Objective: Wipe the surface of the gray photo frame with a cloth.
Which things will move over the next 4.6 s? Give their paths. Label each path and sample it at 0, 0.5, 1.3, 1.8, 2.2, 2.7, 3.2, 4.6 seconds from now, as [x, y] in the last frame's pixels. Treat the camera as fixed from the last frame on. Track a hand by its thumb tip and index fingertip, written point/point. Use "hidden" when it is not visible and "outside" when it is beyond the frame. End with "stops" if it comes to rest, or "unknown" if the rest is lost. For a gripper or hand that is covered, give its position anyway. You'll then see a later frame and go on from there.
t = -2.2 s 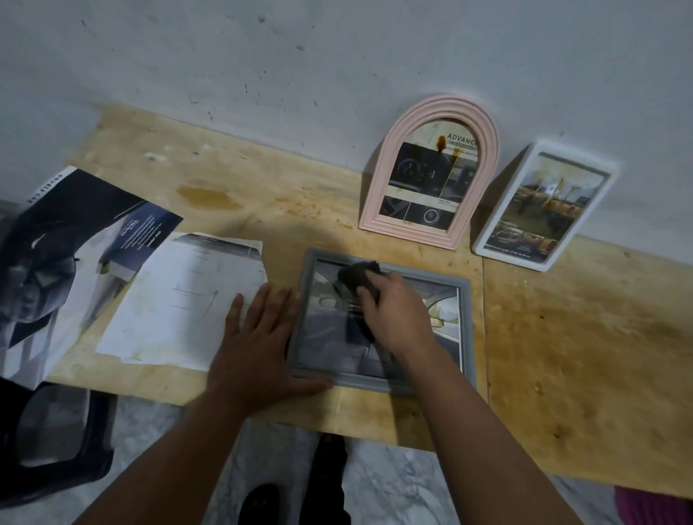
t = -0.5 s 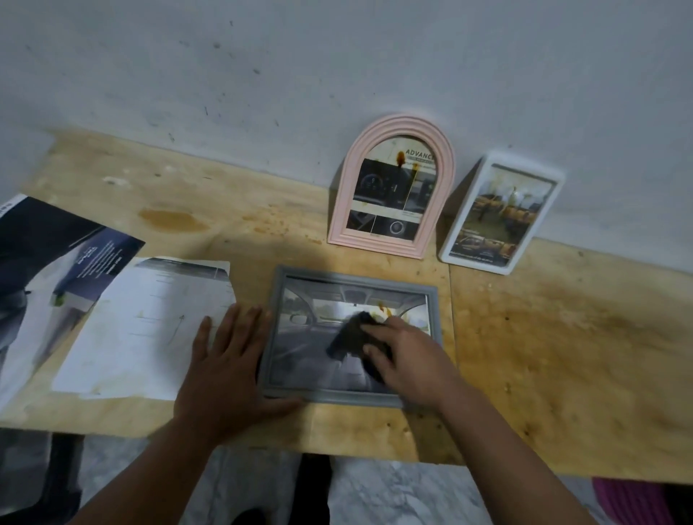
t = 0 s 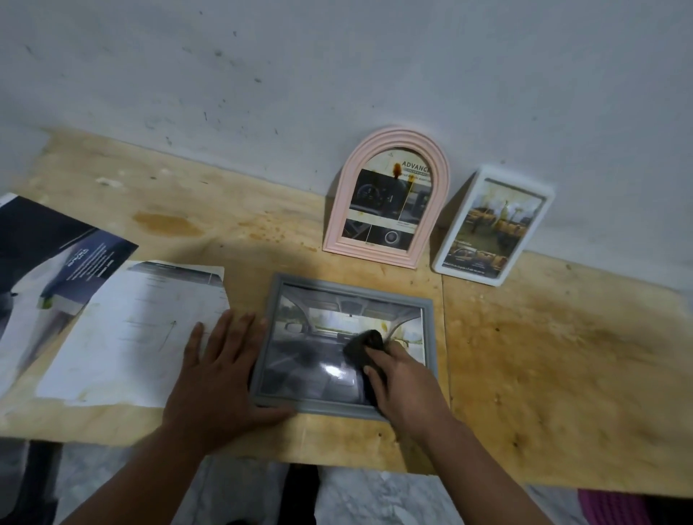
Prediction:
dark cloth: [364, 350] [365, 309] [371, 311] [380, 331] [371, 359] [376, 336] [403, 324] [397, 358]
right hand: [369, 366]/[362, 348] [368, 339]/[377, 312] [385, 337]/[386, 314] [399, 337]/[386, 316] [387, 379]/[377, 356] [394, 349]/[386, 329] [418, 335]/[411, 321] [409, 376]/[405, 365]

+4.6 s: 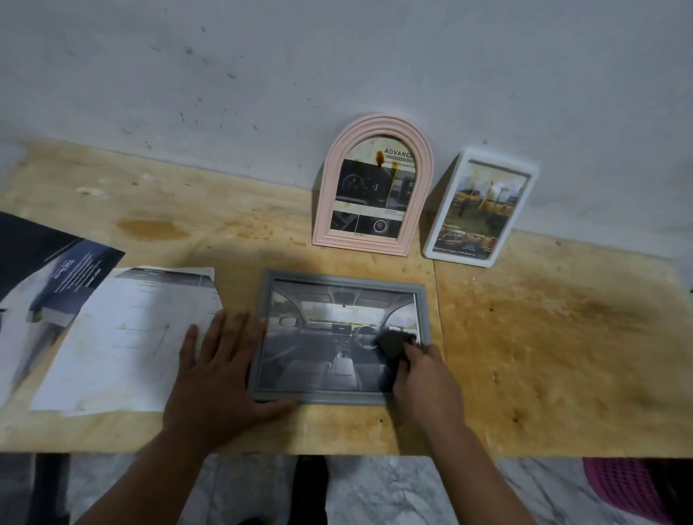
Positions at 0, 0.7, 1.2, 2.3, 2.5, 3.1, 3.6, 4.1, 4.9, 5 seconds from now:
dark cloth: [393, 345] [400, 317] [337, 366] [361, 302] [289, 307] [370, 357] [269, 364] [475, 358] [484, 363] [484, 363]
left hand: [292, 404]/[260, 322] [293, 402]/[260, 321] [292, 401]/[259, 319] [292, 404]/[255, 321] [291, 403]/[254, 319] [291, 406]/[254, 322] [286, 404]/[253, 325] [291, 404]/[255, 322] [311, 315]/[275, 331] [297, 321]/[278, 340]
right hand: [406, 362]/[401, 351] [420, 337]/[415, 320] [341, 386]/[344, 357] [375, 316]/[375, 306] [303, 326]/[302, 306] [387, 370]/[376, 350] [283, 406]/[273, 379] [466, 369]/[487, 345] [419, 349]/[429, 339] [421, 351]/[422, 345]

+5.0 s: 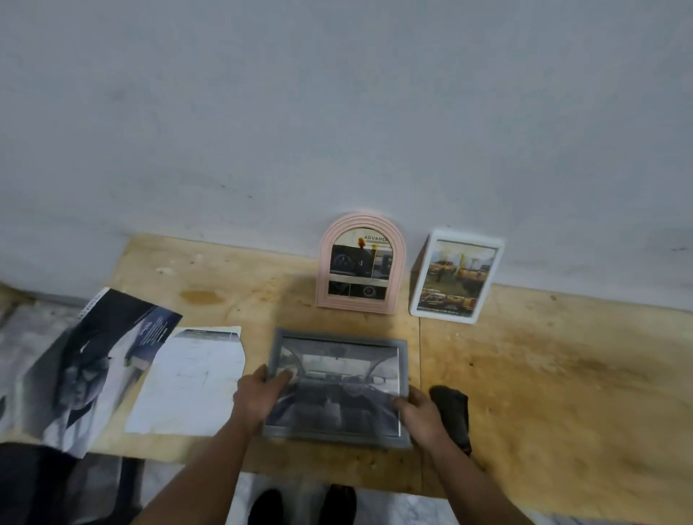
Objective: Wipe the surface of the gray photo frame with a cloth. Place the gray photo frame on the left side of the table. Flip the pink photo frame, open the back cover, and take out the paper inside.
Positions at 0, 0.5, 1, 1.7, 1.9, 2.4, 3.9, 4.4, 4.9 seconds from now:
gray photo frame: [338, 388] [328, 390] [248, 291] [233, 244] stops
pink arched photo frame: [361, 265] [361, 265] [361, 265] [361, 265] [361, 265] [361, 265] [341, 328] [355, 391] [326, 402]
brown arched back cover: hidden hidden hidden hidden hidden hidden hidden [356, 368] [327, 399]
arched car-print paper: [361, 265] [361, 265] [361, 265] [361, 265] [361, 265] [361, 265] [341, 325] hidden hidden
left hand: [291, 373]/[278, 386] [272, 378]/[260, 372] [179, 279]/[174, 269] [163, 251]/[171, 238] [182, 256]/[179, 241] [280, 284]/[282, 267] [320, 297]/[323, 303] [368, 411]/[374, 399] [327, 468]/[339, 448]
right hand: [390, 401]/[397, 395] [381, 403]/[393, 401] [295, 316]/[304, 302] [264, 259]/[294, 247] [259, 269]/[291, 252] [346, 298]/[362, 293] [401, 320]/[400, 319] [441, 369]/[426, 368] [387, 404]/[382, 400]

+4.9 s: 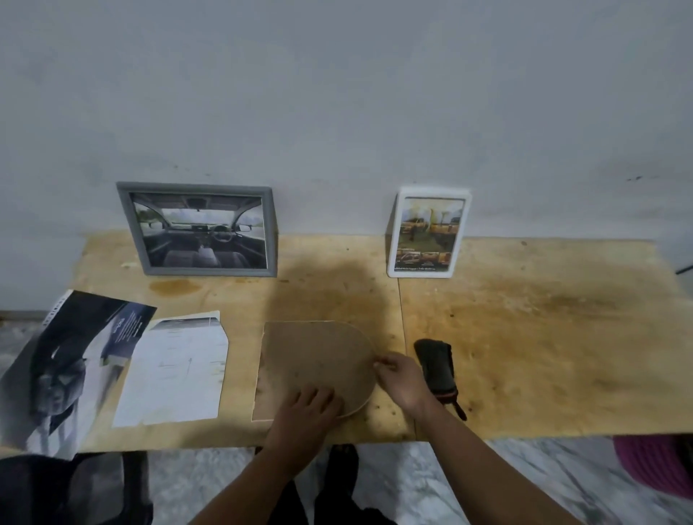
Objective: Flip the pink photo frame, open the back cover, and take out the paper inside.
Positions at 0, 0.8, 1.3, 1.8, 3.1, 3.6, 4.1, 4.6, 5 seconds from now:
pink arched photo frame: [316, 371] [314, 369] [315, 370] [314, 377] [310, 367] [310, 367] [309, 367] stops
brown arched back cover: [316, 368] [319, 366] [321, 368] [340, 316] [331, 278] stops
arched car-print paper: hidden hidden hidden [312, 384] [314, 369] stops
left hand: [324, 431]/[334, 412] [287, 414]/[264, 367] stops
right hand: [375, 363]/[370, 361] [367, 367]/[368, 373] [369, 367]/[381, 379] [394, 303]/[383, 297] [340, 370]/[357, 349] [329, 372]/[344, 376] [338, 368]/[351, 365] [342, 357]/[353, 334] [343, 357]/[350, 340]

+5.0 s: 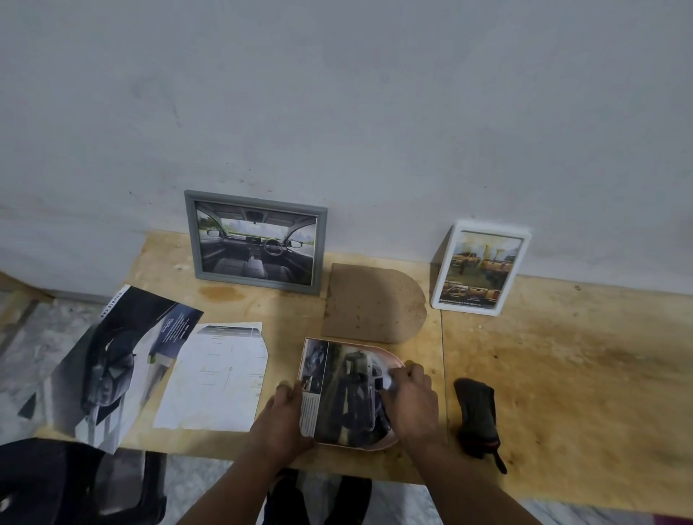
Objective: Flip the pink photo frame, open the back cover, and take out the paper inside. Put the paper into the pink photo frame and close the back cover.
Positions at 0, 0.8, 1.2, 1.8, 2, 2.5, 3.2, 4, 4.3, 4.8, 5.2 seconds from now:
arched car-print paper: [346, 394] [354, 372] [229, 341] [100, 368] [106, 371] stops
white paper with cut corners: [213, 378] [213, 378] [213, 378] [213, 378] [213, 378] [213, 378] [217, 381] [290, 363] [337, 384] [351, 395] [350, 395]
left hand: [318, 438]/[304, 381] [306, 379]/[314, 392] [179, 384]/[182, 367] [65, 414]/[58, 415] [72, 424]/[67, 427] [173, 418]/[177, 391] [182, 429]/[187, 393] [249, 385]/[244, 364] [293, 393]/[294, 378] [319, 411]/[304, 376] [322, 426]/[305, 370]
right hand: [382, 387]/[389, 370] [398, 351]/[393, 328] [272, 319]/[269, 304] [133, 327]/[141, 315] [151, 328]/[158, 320] [206, 385]/[235, 331] [210, 378]/[234, 331] [311, 353]/[337, 345] [387, 404]/[386, 402] [401, 411]/[407, 415] [400, 405]/[406, 406]

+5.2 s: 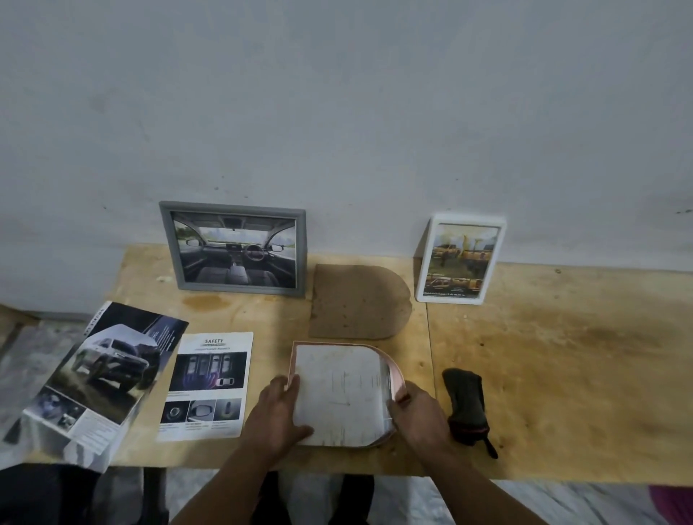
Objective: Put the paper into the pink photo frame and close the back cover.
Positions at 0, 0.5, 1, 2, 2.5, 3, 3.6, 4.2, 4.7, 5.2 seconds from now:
brown arched back cover: [360, 301] [360, 301] [360, 301] [359, 300] [361, 295] [369, 355] [344, 391] [342, 393] [338, 393] [343, 398]
left hand: [314, 427]/[294, 372] [304, 411]/[296, 370] [314, 415]/[292, 366] [309, 468]/[286, 401] [305, 470]/[286, 397] [303, 440]/[287, 374] [297, 437]/[286, 373] [294, 430]/[304, 367] [300, 433]/[305, 368] [310, 458]/[304, 399]
right hand: [390, 400]/[396, 400] [389, 398]/[395, 404] [388, 379]/[397, 385] [387, 314]/[400, 326] [387, 314]/[395, 311] [410, 383]/[430, 336] [376, 419]/[403, 376] [363, 425]/[367, 367] [359, 427]/[368, 366] [394, 404]/[391, 396]

